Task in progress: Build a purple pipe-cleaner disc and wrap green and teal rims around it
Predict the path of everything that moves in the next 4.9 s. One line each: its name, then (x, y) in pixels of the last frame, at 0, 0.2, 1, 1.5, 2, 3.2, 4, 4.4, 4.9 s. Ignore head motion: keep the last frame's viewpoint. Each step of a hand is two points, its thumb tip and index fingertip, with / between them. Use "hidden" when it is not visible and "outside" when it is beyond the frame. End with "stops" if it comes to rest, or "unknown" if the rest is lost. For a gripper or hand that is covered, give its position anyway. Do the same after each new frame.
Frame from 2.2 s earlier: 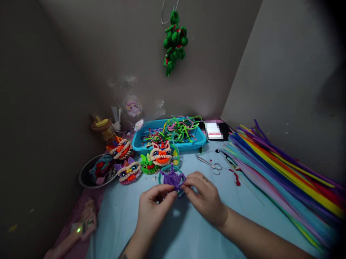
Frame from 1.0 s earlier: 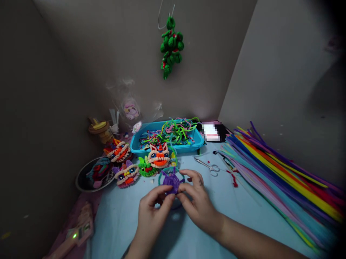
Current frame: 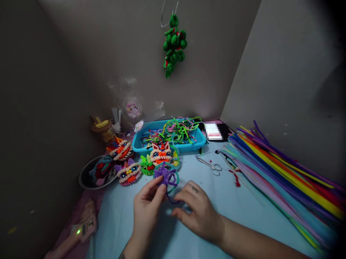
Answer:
purple pipe-cleaner disc with teal rim: (164, 175) (164, 175) (162, 173) (165, 177) (168, 179) (173, 183) (172, 179) (168, 177) (156, 173)
left hand: (165, 186)/(162, 178) (165, 186)/(162, 178) (164, 184)/(161, 178) (168, 190)/(166, 182) (170, 192)/(170, 188) (174, 193)/(171, 188) (172, 192)/(173, 188) (168, 188)/(169, 186) (158, 186)/(157, 183)
right hand: (173, 211)/(175, 202) (170, 210)/(170, 207) (170, 255)/(171, 255) (182, 198)/(176, 199) (170, 204)/(177, 206) (181, 184)/(179, 190) (182, 182)/(181, 189) (182, 183)/(177, 183) (174, 216)/(177, 224)

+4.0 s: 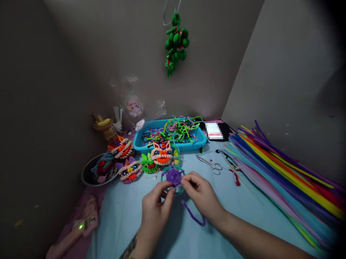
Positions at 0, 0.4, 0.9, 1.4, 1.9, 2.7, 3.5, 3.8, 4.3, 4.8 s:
purple pipe-cleaner disc with teal rim: (173, 177) (169, 175) (157, 171) (138, 168) (163, 173) (171, 178) (175, 181) (175, 182) (168, 176) (174, 178)
left hand: (172, 190)/(173, 186) (169, 186)/(170, 184) (158, 183)/(158, 181) (142, 180)/(139, 175) (163, 183)/(163, 180) (170, 186)/(169, 183) (175, 195)/(171, 183) (177, 197)/(170, 182) (173, 189)/(163, 178) (176, 191)/(169, 181)
right hand: (182, 180)/(181, 187) (182, 181)/(178, 181) (174, 213)/(177, 220) (174, 200)/(177, 202) (193, 175)/(187, 177) (191, 185)/(179, 187) (187, 194)/(178, 193) (187, 193)/(178, 188) (176, 207)/(169, 201) (181, 203)/(171, 194)

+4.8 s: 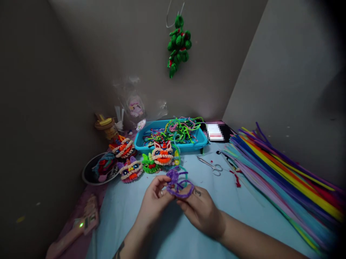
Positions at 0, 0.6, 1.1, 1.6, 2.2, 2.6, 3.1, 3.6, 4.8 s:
purple pipe-cleaner disc with teal rim: (175, 178) (172, 178) (168, 175) (171, 178) (171, 178) (171, 178) (171, 179) (171, 178) (173, 181)
left hand: (177, 190)/(170, 181) (174, 186)/(170, 181) (170, 185)/(167, 181) (172, 186)/(171, 183) (173, 189)/(173, 185) (173, 192)/(175, 185) (172, 192)/(175, 186) (175, 189)/(175, 186) (177, 193)/(176, 189)
right hand: (181, 202)/(172, 194) (182, 217)/(173, 225) (189, 197)/(185, 191) (186, 186)/(183, 190) (181, 183)/(180, 186) (179, 182)/(180, 188) (180, 183)/(178, 189) (180, 183)/(179, 188) (187, 186)/(182, 188)

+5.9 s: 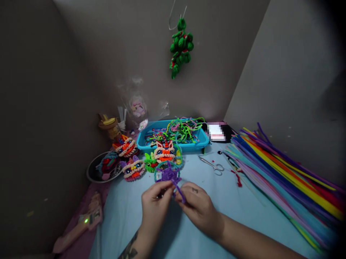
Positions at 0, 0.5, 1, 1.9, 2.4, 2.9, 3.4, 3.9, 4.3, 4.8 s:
purple pipe-cleaner disc with teal rim: (168, 174) (163, 174) (170, 174) (173, 175) (177, 176) (169, 173) (171, 175) (172, 176) (175, 179) (174, 180)
left hand: (171, 188)/(173, 184) (167, 178)/(165, 176) (174, 185)/(172, 181) (174, 188)/(178, 184) (177, 190)/(183, 185) (172, 186)/(174, 180) (174, 186)/(175, 184) (176, 187)/(177, 186) (178, 189)/(178, 188) (175, 188)/(175, 188)
right hand: (179, 199)/(177, 205) (185, 206)/(184, 209) (183, 188)/(179, 184) (181, 185)/(178, 188) (183, 182)/(186, 192) (180, 190)/(181, 186) (184, 187)/(179, 192) (186, 180)/(183, 180) (183, 186)/(183, 190) (188, 183)/(185, 185)

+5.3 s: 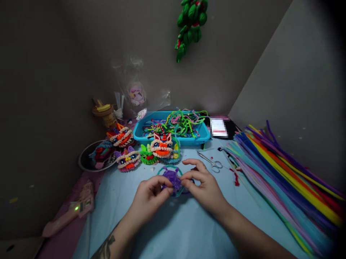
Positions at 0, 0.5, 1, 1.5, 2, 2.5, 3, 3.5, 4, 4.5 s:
purple pipe-cleaner disc with teal rim: (171, 179) (175, 173) (171, 173) (171, 174) (163, 170) (151, 164) (165, 171) (168, 174) stops
left hand: (172, 189)/(172, 189) (162, 180)/(162, 176) (171, 188)/(173, 182) (170, 187)/(173, 183) (165, 183)/(167, 180) (155, 173)/(154, 169) (167, 179)/(166, 175) (173, 185)/(171, 182) (171, 184)/(170, 181) (170, 183)/(168, 180)
right hand: (183, 179)/(181, 182) (187, 175)/(185, 177) (184, 181)/(181, 183) (182, 183)/(180, 185) (180, 184)/(178, 180) (181, 181)/(180, 183) (191, 174)/(187, 177) (181, 183)/(182, 186) (189, 177)/(184, 180) (195, 179)/(184, 183)

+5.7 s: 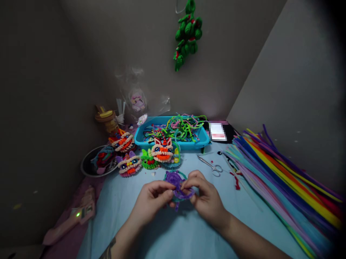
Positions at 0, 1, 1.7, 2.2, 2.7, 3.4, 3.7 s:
purple pipe-cleaner disc with teal rim: (174, 181) (167, 173) (167, 173) (169, 177) stops
left hand: (176, 193)/(175, 190) (172, 187)/(169, 184) (171, 184)/(167, 182) (174, 188)/(171, 185) stops
right hand: (185, 188)/(184, 191) (183, 185)/(180, 174) (186, 185)/(185, 178) (193, 179)/(188, 179) (193, 178)/(192, 178) (197, 179)/(193, 181) (195, 182)/(191, 185)

